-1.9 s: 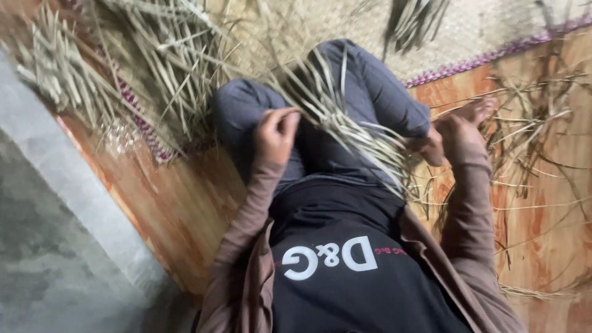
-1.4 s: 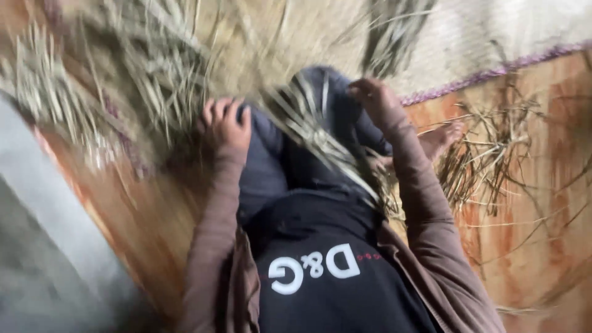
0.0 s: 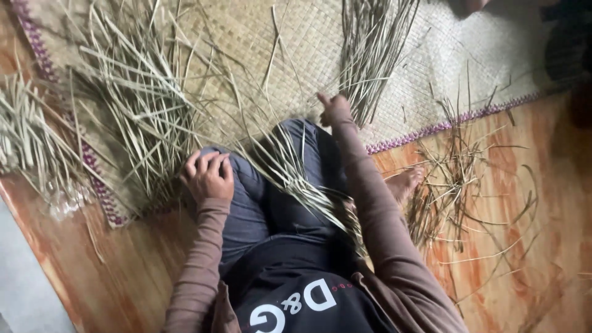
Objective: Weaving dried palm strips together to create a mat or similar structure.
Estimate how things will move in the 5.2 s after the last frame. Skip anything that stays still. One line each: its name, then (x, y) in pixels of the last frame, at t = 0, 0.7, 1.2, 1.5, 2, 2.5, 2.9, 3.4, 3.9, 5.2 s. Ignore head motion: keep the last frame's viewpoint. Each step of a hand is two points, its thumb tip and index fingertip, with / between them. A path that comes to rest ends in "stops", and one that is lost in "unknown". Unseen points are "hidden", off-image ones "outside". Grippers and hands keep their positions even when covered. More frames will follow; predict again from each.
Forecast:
left hand: (228, 158)/(229, 155) (221, 152)/(224, 150) (221, 150)/(225, 148) (221, 149)/(224, 147) (221, 149)/(225, 147) (222, 150)/(226, 148) (222, 150)/(226, 148) (222, 150)/(227, 148) (237, 160)/(236, 154) (245, 247)/(250, 244)
right hand: (315, 95)/(327, 103) (333, 95)/(338, 99) (340, 129)/(343, 127) (337, 123)/(342, 119) (338, 120)/(341, 119) (342, 122)/(341, 124) (338, 125)/(340, 121) (335, 128)/(337, 123) (359, 167)/(362, 164) (395, 135)/(391, 134)

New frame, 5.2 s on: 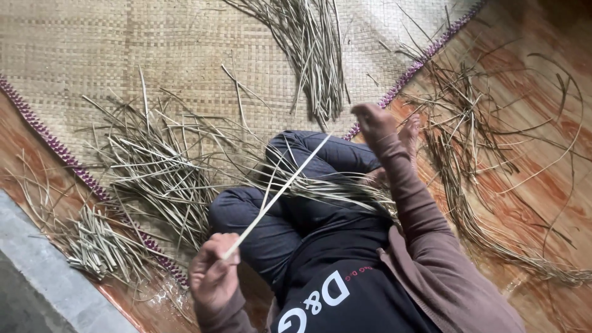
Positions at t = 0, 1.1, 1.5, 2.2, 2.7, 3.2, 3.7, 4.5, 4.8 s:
long dried palm strip: (276, 197) (282, 193) (281, 203) (266, 207) (261, 202) (274, 210) (309, 184) (291, 190) (309, 203)
left hand: (229, 262)/(230, 258) (287, 203)/(279, 196) (279, 204)/(274, 206) (193, 270)/(204, 270) (249, 223)/(247, 224) (272, 210)/(276, 217) (282, 223)/(283, 228) (290, 211)/(286, 215) (306, 203)/(302, 210)
right hand: (357, 109)/(354, 111) (290, 199)/(289, 202) (288, 206)/(288, 206) (340, 136)/(342, 135) (358, 112)/(355, 106) (279, 208)/(276, 206) (335, 133)/(332, 135) (380, 99)/(378, 87) (310, 209)/(307, 203)

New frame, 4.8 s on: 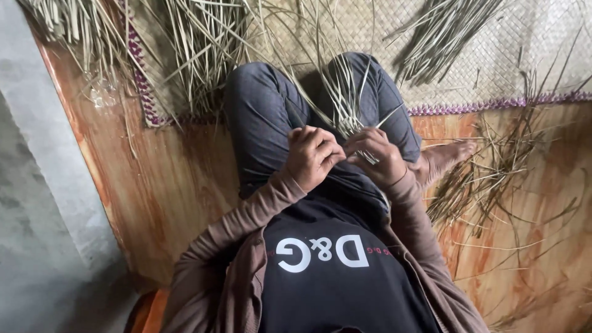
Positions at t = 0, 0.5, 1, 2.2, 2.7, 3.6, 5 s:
partly woven bunch of palm strips: (350, 125) (350, 125) (350, 125) (350, 125) (350, 125) (340, 118) (339, 118)
long dried palm strip: (350, 155) (312, 126) (248, 124) (258, 126) (274, 130) (269, 127) (248, 128)
left hand: (349, 154)/(338, 155) (259, 125)/(254, 132) (114, 139)/(114, 137) (347, 116)/(340, 115) (337, 119)/(335, 119) (340, 119)/(338, 118) (344, 115)/(341, 115)
right hand: (343, 160)/(344, 151) (367, 123)/(365, 127) (369, 117)/(367, 114) (343, 114)/(351, 110) (366, 100)/(369, 96) (344, 121)/(345, 115) (343, 107)/(339, 110)

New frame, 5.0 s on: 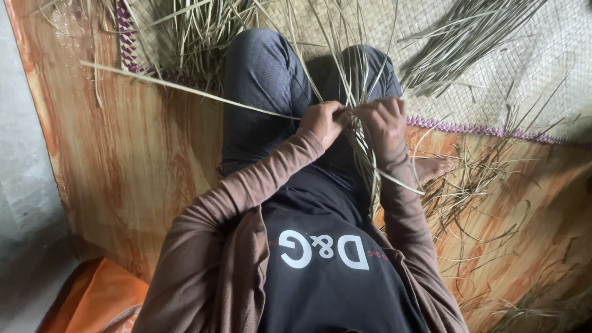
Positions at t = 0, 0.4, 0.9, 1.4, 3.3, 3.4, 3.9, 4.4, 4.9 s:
partly woven bunch of palm strips: (353, 120) (350, 123) (352, 123) (351, 126) (335, 132) (335, 132) (346, 131) stops
long dried palm strip: (245, 105) (254, 113) (260, 115) (268, 120) (266, 132) (268, 133) (258, 128) (283, 95) (295, 102)
left hand: (348, 115)/(344, 114) (342, 116)/(338, 118) (347, 118)/(342, 118) (346, 121)/(338, 121) (338, 122)/(332, 125) (341, 124)/(335, 127) (348, 126)/(344, 126) (211, 51)/(218, 54) outside
right hand: (356, 109)/(351, 110) (447, 82)/(452, 85) (354, 119)/(362, 118) (354, 136)/(355, 144) (392, 216)/(396, 208) (384, 215)/(400, 203) (324, 146)/(365, 117) (326, 142)/(360, 117) (329, 139)/(364, 117)

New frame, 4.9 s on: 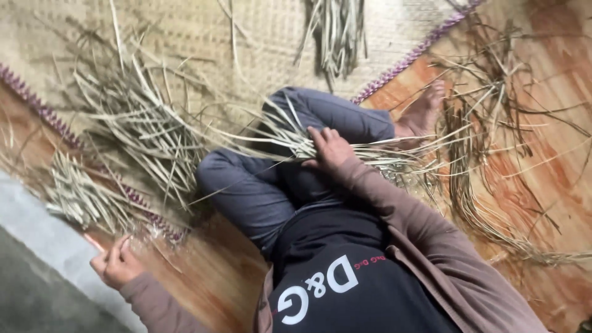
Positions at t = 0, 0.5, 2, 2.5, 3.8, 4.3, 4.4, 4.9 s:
long dried palm strip: (254, 174) hidden (238, 183) (240, 187) (247, 187) (241, 191) (241, 193) (213, 193)
short dried palm strip: hidden (94, 202) (281, 156) (281, 158) (287, 158) (285, 156) (284, 156) (278, 154)
left hand: (129, 242)/(125, 236) (105, 206)/(99, 199) (305, 151)/(304, 152) (310, 150)/(306, 147) (316, 150)/(311, 146) (311, 144)/(306, 142) (311, 144)/(307, 142) (275, 170)/(275, 164)
right hand: (306, 165)/(310, 127) (307, 166)/(311, 127) (307, 160)/(306, 152) (312, 157)/(307, 158) (274, 186)/(277, 186) (315, 154)/(313, 141) (315, 151)/(312, 144) (317, 147)/(314, 143)

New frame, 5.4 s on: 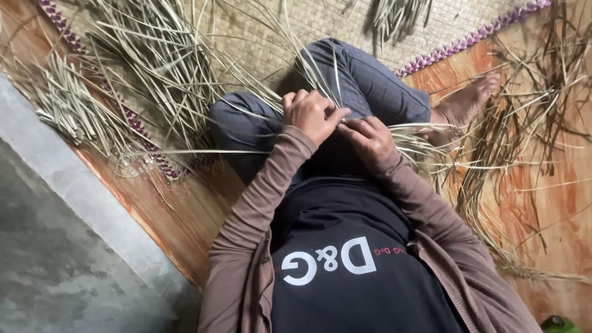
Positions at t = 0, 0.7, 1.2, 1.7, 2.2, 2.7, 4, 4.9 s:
long dried palm strip: (240, 151) (231, 146) (232, 150) (209, 145) (220, 148) (228, 149) (232, 168) (235, 169)
left hand: (345, 108)/(331, 109) (339, 103)/(332, 106) (344, 113)/(331, 95) (300, 99)/(293, 98) (327, 118)/(317, 118) (325, 123)/(324, 125) (330, 126)/(325, 129) (333, 123)/(325, 125)
right hand: (344, 132)/(337, 126) (347, 124)/(345, 119) (345, 123)/(345, 123) (346, 118)/(347, 117) (344, 119)/(344, 119) (346, 118)/(344, 117) (345, 124)/(340, 113) (342, 121)/(341, 122)

